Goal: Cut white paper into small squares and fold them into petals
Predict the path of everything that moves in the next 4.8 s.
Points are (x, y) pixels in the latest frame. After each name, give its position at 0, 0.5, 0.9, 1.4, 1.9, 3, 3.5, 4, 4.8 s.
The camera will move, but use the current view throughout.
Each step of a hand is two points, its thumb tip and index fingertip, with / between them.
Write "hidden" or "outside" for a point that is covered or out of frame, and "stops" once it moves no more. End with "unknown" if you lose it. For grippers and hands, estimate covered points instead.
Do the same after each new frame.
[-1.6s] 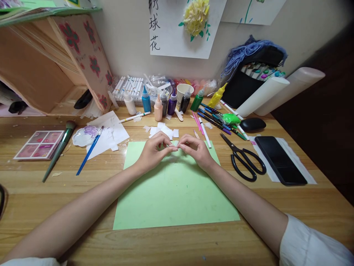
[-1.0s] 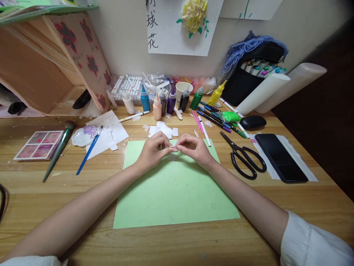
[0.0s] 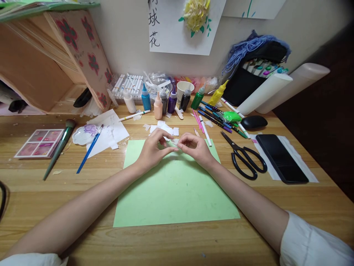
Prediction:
left hand: (178, 148)/(172, 141) (177, 147)/(175, 151) (173, 148)/(173, 149) (171, 146)/(169, 150) (165, 145)/(164, 148) unknown
right hand: (177, 144)/(179, 146) (177, 143)/(178, 145) (176, 144)/(177, 146) (178, 140)/(179, 142) (182, 135)/(183, 138) unknown

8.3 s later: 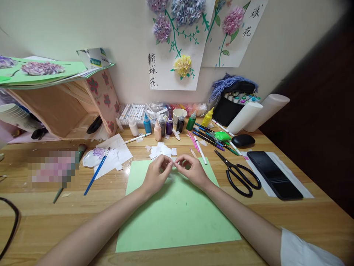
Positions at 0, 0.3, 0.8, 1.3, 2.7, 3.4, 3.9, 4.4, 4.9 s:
small white paper square: (174, 164) (174, 165) (174, 165) (175, 163) (174, 165) (177, 162) (182, 157) (175, 160) (175, 162)
left hand: (173, 163)/(172, 165) (173, 163)/(173, 166) (173, 162)/(173, 165) (175, 163)/(174, 165) (172, 164)/(173, 167) (172, 165)/(171, 168) (169, 168)/(168, 171) (161, 159)/(162, 156) (165, 162)/(170, 160)
right hand: (175, 164)/(175, 165) (176, 164)/(176, 164) (176, 163)/(176, 164) (176, 163)/(175, 163) (178, 164)/(178, 166) (184, 157)/(184, 160) (186, 156)/(187, 158) (181, 159)/(180, 157) (185, 157)/(177, 152)

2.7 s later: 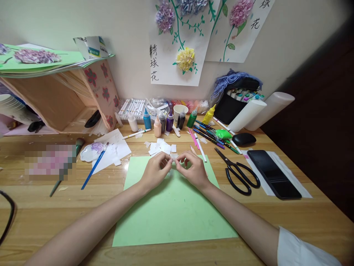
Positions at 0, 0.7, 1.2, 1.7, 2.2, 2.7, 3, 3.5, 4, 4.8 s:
small white paper square: (174, 162) (177, 158) (181, 154) (175, 157) (175, 159) hidden hidden hidden hidden hidden
small white paper square: hidden hidden hidden hidden hidden hidden hidden (166, 152) (167, 154) (172, 159)
left hand: (172, 161)/(172, 163) (171, 162)/(170, 165) (168, 165)/(167, 167) (161, 155)/(161, 153) (164, 158)/(170, 156) (163, 158)/(168, 158) (162, 157)/(167, 158) (163, 154)/(165, 154) (165, 153)/(166, 156) (170, 158)/(169, 159)
right hand: (177, 161)/(177, 163) (183, 154)/(184, 157) (186, 153)/(187, 155) (181, 156)/(180, 154) (184, 154)/(176, 149) (171, 163)/(166, 152) (169, 165)/(164, 153) (175, 159)/(168, 148) (176, 158)/(167, 154) (176, 162)/(168, 161)

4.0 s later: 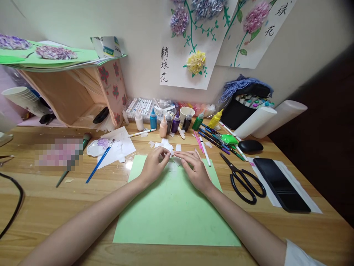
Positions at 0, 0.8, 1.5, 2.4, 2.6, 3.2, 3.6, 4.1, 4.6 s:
small white paper square: (171, 154) (176, 160) stops
left hand: (170, 154)/(170, 156) (174, 159)/(173, 160) (177, 160)/(177, 162) (177, 162)/(177, 162) (176, 161)/(176, 162) (177, 159)/(175, 159) (176, 159)/(174, 161) stops
right hand: (181, 159)/(172, 154) (180, 163)/(172, 162) (181, 164)/(176, 164) (180, 162)/(179, 161) stops

